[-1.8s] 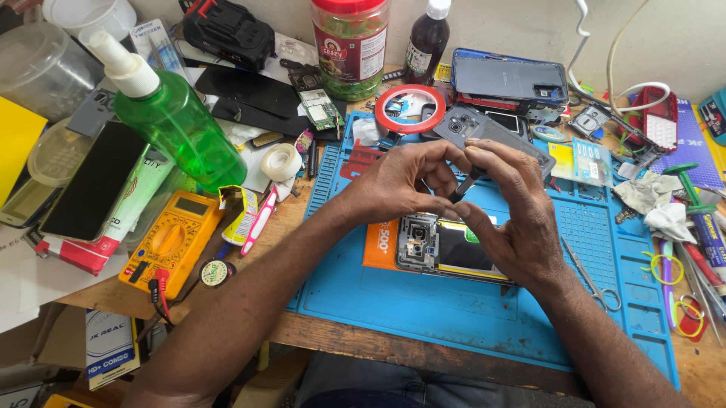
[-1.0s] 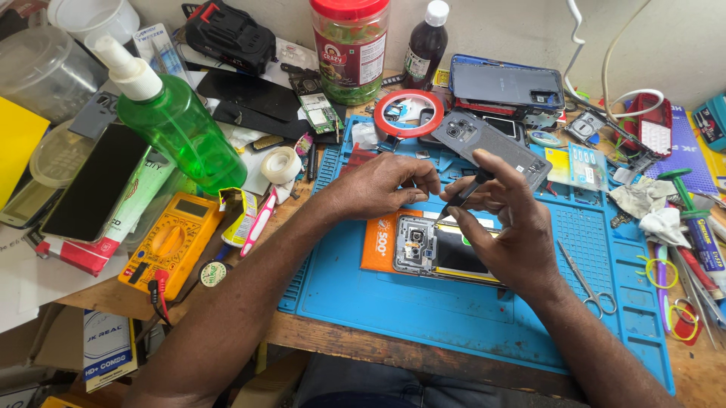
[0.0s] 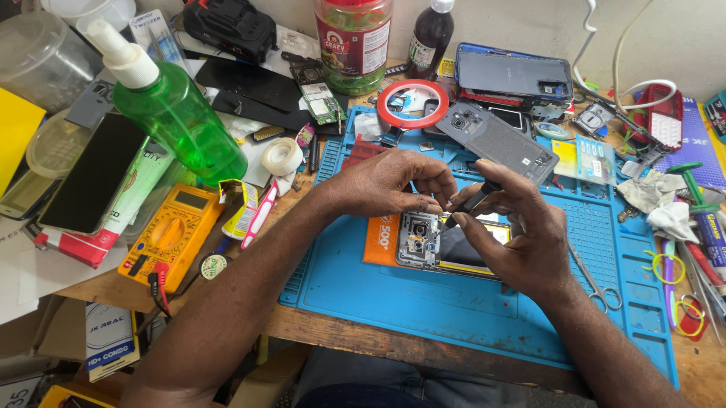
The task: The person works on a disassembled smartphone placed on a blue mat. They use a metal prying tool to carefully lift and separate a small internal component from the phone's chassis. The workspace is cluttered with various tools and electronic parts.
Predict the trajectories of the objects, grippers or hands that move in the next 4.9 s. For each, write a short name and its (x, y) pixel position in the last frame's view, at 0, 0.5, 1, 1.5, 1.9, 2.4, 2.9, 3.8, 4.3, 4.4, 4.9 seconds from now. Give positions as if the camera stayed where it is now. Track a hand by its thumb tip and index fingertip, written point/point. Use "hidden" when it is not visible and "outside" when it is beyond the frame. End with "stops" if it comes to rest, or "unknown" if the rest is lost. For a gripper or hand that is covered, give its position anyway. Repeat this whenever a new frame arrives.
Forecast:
black precision screwdriver: (470, 203) (466, 204) (462, 210) (463, 207) (461, 208) (462, 204) (463, 208) (458, 210) (487, 191) (475, 201) (466, 211)
left hand: (441, 216)/(449, 200) (440, 213)/(452, 195) (445, 223)/(476, 185) (448, 232)/(476, 175) (447, 229)/(471, 189) (448, 235)/(467, 189) (449, 228)/(476, 189) (431, 197)/(459, 163) (430, 227)/(445, 196) (416, 255)/(444, 203) (407, 261)/(430, 203)
right hand: (460, 220)/(483, 163) (451, 226)/(475, 171) (449, 233)/(462, 180) (450, 227)/(462, 177) (451, 226)/(463, 177) (452, 226)/(464, 176) (445, 235)/(464, 177) (454, 232)/(465, 174) (469, 214)/(505, 148) (463, 222)/(491, 156) (455, 233)/(478, 173)

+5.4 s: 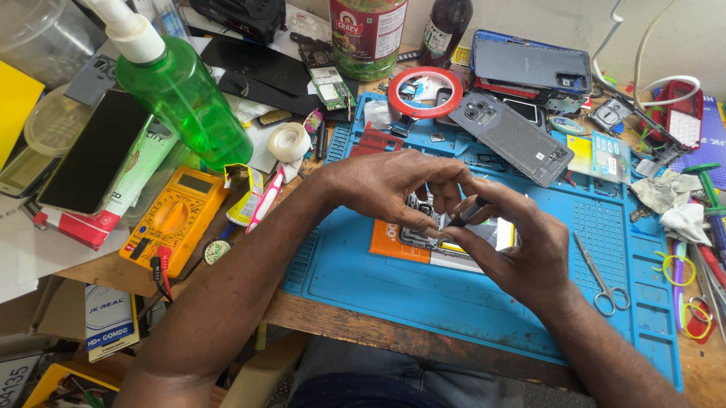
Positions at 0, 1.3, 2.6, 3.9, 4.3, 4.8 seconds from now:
black precision screwdriver: (467, 213) (469, 213) (462, 217) (548, 170) (547, 167) (476, 200)
left hand: (433, 236)/(470, 195) (452, 241)/(493, 186) (450, 250)/(486, 197) (436, 152)/(439, 147) (431, 151)/(446, 150) (419, 206)/(428, 184)
right hand: (453, 238)/(477, 184) (461, 234)/(474, 188) (453, 241)/(473, 187) (520, 184)/(598, 129) (522, 180)/(596, 126) (466, 218)/(507, 161)

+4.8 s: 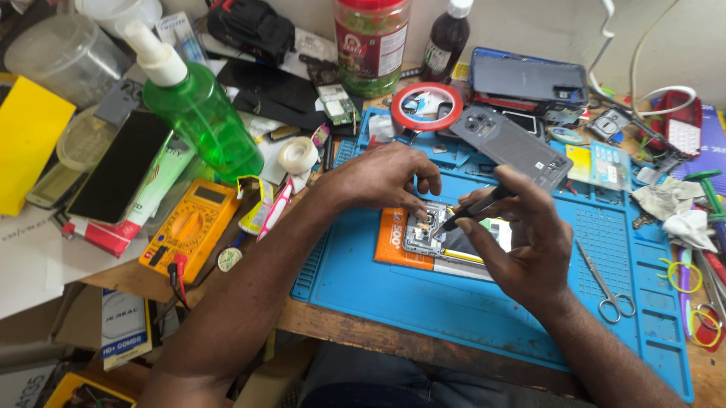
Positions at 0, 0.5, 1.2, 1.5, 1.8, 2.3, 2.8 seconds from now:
black precision screwdriver: (474, 207) (449, 218) (422, 229) (432, 221) (433, 216) stops
left hand: (421, 214)/(429, 192) (419, 225)/(427, 199) (425, 213)/(437, 194) (416, 230)/(461, 200) (425, 242)/(464, 199) (438, 250)/(461, 207) (429, 240)/(446, 211)
right hand: (466, 224)/(503, 169) (443, 240)/(462, 188) (428, 254)/(425, 205) (428, 232)/(431, 194) (429, 235)/(430, 196) (440, 224)/(435, 185) (437, 229)/(433, 189)

